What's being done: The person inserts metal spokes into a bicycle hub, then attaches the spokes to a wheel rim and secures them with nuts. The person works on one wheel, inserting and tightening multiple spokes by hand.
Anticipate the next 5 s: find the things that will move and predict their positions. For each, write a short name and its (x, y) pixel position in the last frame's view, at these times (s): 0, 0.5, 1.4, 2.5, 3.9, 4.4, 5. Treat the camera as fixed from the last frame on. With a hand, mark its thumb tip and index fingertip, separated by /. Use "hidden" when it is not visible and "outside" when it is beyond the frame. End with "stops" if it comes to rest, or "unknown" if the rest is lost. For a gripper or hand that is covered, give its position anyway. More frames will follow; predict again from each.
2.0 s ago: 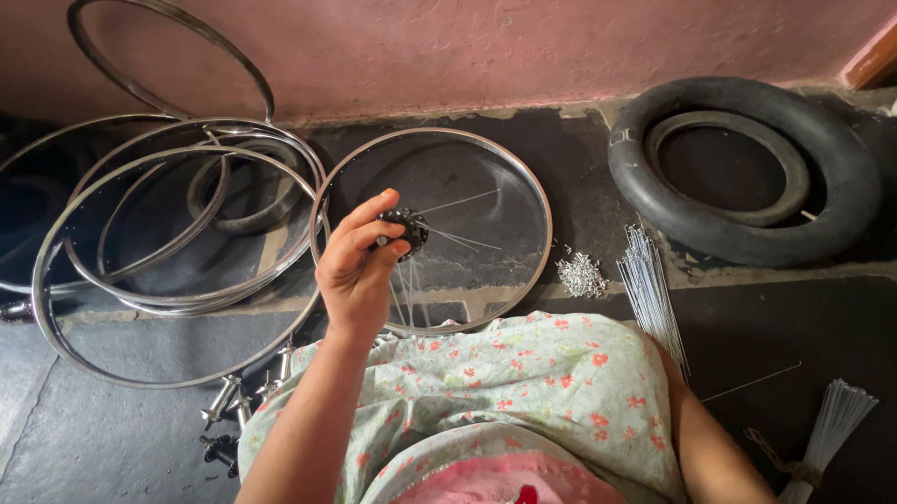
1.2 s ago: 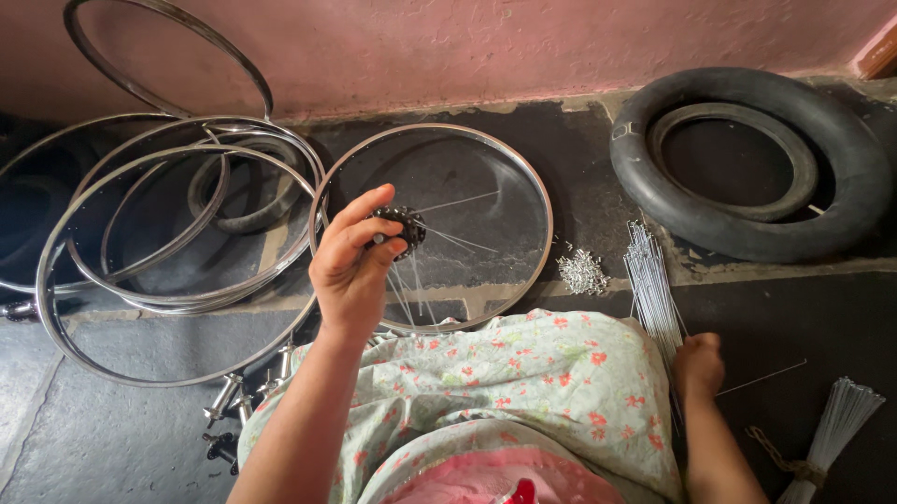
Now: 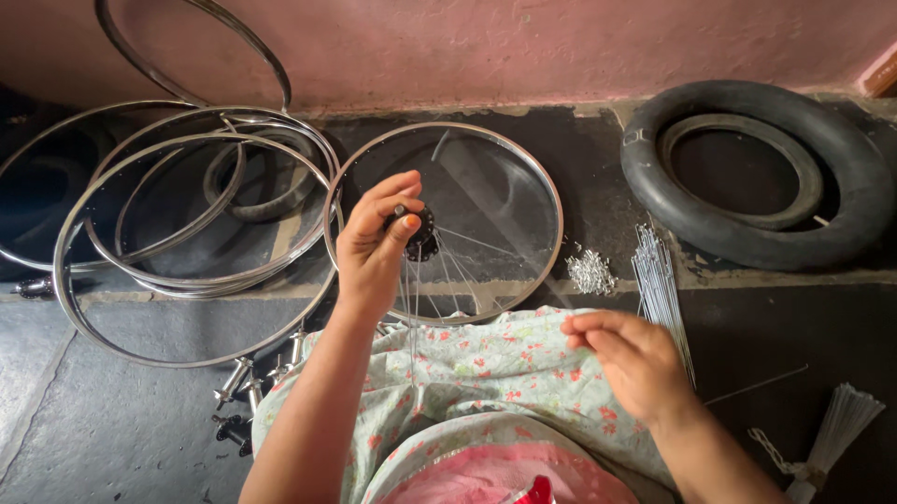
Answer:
black bicycle hub with spokes: (415, 232) (435, 238) (442, 242) (452, 225) (623, 259) (707, 370) (758, 395)
thin metal spoke: (507, 231) (601, 124) (549, 121) hidden hidden hidden hidden
left hand: (418, 220)/(417, 206) (442, 238)/(448, 220) (447, 236)/(452, 215) (456, 216)/(462, 209) (379, 272)/(336, 265) (354, 284)/(361, 283) (360, 263)/(360, 280)
right hand: (594, 333)/(580, 320) (502, 236)/(500, 225) (460, 218)/(472, 200) (466, 247)/(473, 244) (730, 260)/(712, 263) (866, 411)/(855, 437) (870, 467)/(893, 482)

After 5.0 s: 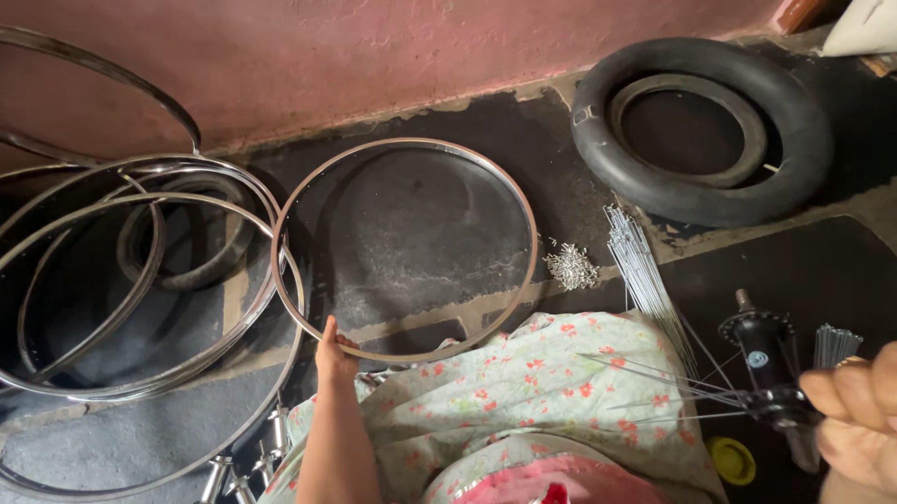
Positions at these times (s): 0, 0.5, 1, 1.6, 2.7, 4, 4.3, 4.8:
black bicycle hub with spokes: (768, 367) (763, 358) (606, 285) (530, 205) (488, 202) hidden hidden hidden
silver wheel rim: (405, 249) (334, 183) (375, 152) (389, 238) (422, 201) (417, 230) stops
thin metal spoke: hidden hidden hidden (596, 8) (488, 89) (480, 163) (457, 151) (442, 152)
left hand: (328, 308)/(333, 326) (307, 287)/(291, 296) (393, 297)/(373, 326) (421, 232)/(381, 152) (467, 381)/(432, 328) (471, 419)/(452, 399) stops
right hand: (893, 424)/outside (865, 416)/outside (674, 262)/(663, 258) (567, 160)/(543, 153) (493, 157)/(479, 152) (507, 222)/(498, 207) (495, 214)/(488, 201) (476, 204)/(468, 190)

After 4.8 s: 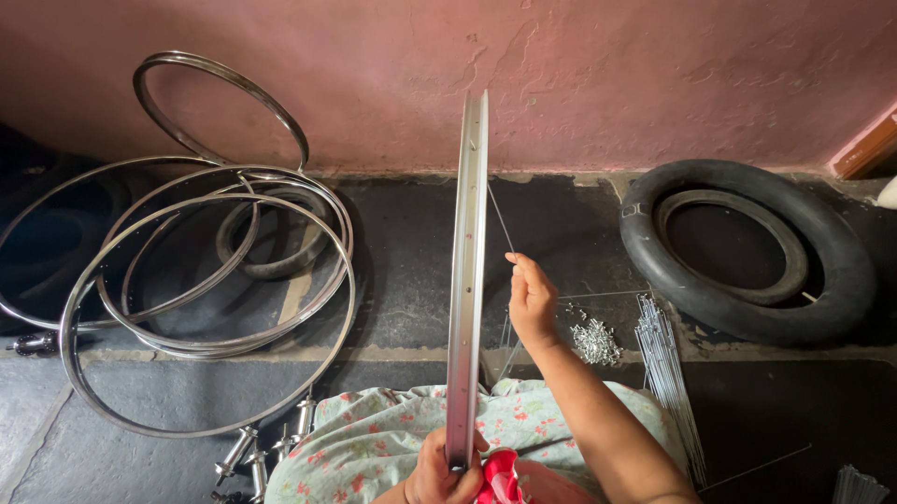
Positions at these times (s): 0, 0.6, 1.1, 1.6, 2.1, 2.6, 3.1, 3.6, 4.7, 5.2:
black bicycle hub with spokes: hidden hidden (477, 314) (454, 323) (457, 316) (455, 323) (462, 322) (473, 320) (480, 290) (486, 302)
silver wheel rim: (468, 277) (464, 263) (457, 272) (458, 268) (457, 267) (457, 266) (458, 265) (459, 267) (463, 257) (467, 269)
thin metal spoke: (500, 221) (479, 239) (463, 234) (459, 245) (458, 243) (459, 245) (459, 245) (459, 247) (468, 234) (473, 246)
left hand: (473, 459)/(461, 433) (475, 329)/(447, 269) (477, 201)/(474, 196) (470, 215)/(465, 213) (469, 210)/(462, 210) (469, 216)/(463, 212) (467, 217)/(461, 213) (468, 217)/(461, 214) (482, 211)/(472, 206) (490, 216)/(490, 210)
right hand: (518, 269)/(514, 256) (487, 271)/(480, 258) (475, 273)/(461, 267) (487, 294)/(480, 287) (485, 276)/(453, 275) (453, 275)/(434, 291) (463, 263)/(432, 270) (541, 250)/(529, 242) (560, 322)/(561, 314) (571, 323)/(569, 318)

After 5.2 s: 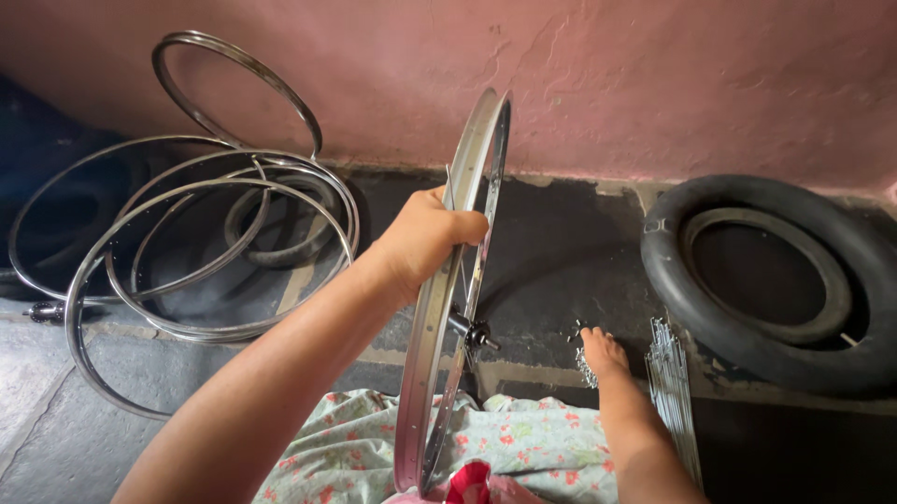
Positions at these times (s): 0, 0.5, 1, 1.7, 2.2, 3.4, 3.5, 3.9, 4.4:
black bicycle hub with spokes: (469, 330) (470, 332) (471, 326) (476, 334) (459, 361) (463, 364) (464, 363) (457, 370) (456, 364)
silver wheel rim: (451, 291) (452, 291) (451, 288) (456, 301) (454, 309) (467, 320) stops
small silver spoke nut: hidden hidden hidden (529, 191) (444, 187) hidden hidden hidden hidden
left hand: (482, 234)/(483, 225) (477, 237)/(483, 227) (479, 234)/(481, 226) (487, 228)/(480, 222) (490, 238)/(474, 231) (506, 249)/(495, 243) (506, 250)/(495, 242) (509, 255)/(492, 251) (508, 257)/(494, 250)
right hand: (584, 341)/(583, 334) (571, 343)/(573, 346) (577, 348)/(569, 347) (549, 211)/(549, 205) (455, 184)/(444, 175) (443, 195)/(487, 183) (450, 214)/(476, 177) (455, 201)/(494, 188) (445, 198)/(475, 191)

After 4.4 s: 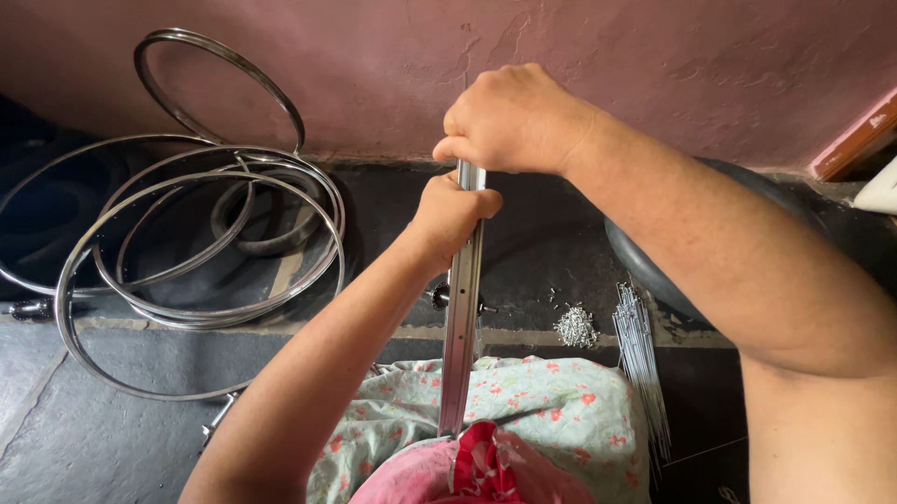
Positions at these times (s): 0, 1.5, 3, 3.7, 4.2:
black bicycle hub with spokes: (455, 298) (469, 276) (448, 283) (473, 264) (487, 262)
silver wheel rim: (464, 263) (460, 232) (440, 230) (446, 218) (451, 217)
left hand: (494, 204)/(482, 199) (482, 179)/(476, 177) (448, 161)/(455, 166) (462, 151)/(414, 95) (454, 324)/(449, 290)
right hand: (443, 149)/(467, 145) (478, 283)/(479, 273) (454, 280)/(462, 277) (500, 270)/(496, 261) (502, 273)/(489, 271)

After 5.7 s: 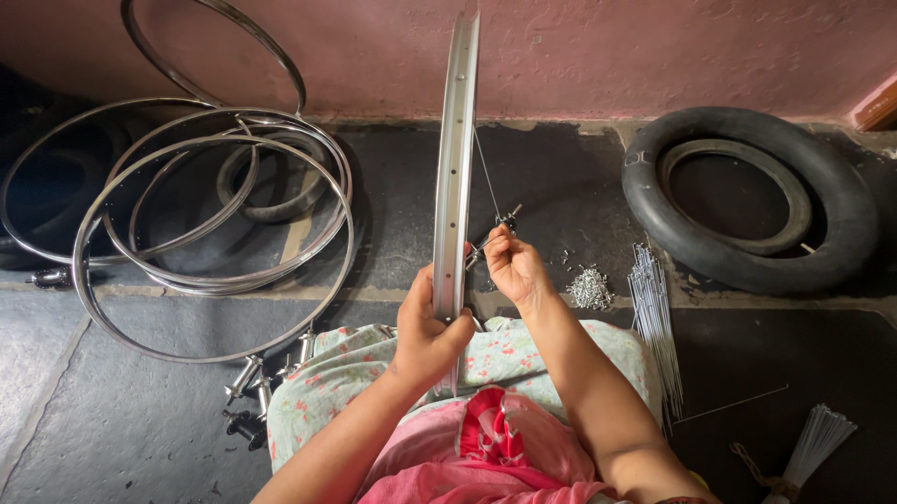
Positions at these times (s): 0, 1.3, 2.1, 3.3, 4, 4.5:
black bicycle hub with spokes: (493, 235) (468, 236) (470, 224) (466, 226) hidden hidden
silver wheel rim: (453, 203) (458, 192) (455, 179) stops
thin metal spoke: (484, 165) hidden (466, 155) hidden hidden hidden
left hand: (464, 314)/(459, 256) (459, 295)/(461, 259) (447, 297)/(453, 256) (453, 264)/(454, 233) (461, 261)/(455, 227) (459, 264)/(453, 235)
right hand: (505, 229)/(504, 229) (562, 267)/(561, 261) (592, 281)/(589, 273) (547, 220)/(540, 215) (445, 251)/(440, 247) (447, 242)/(445, 238)

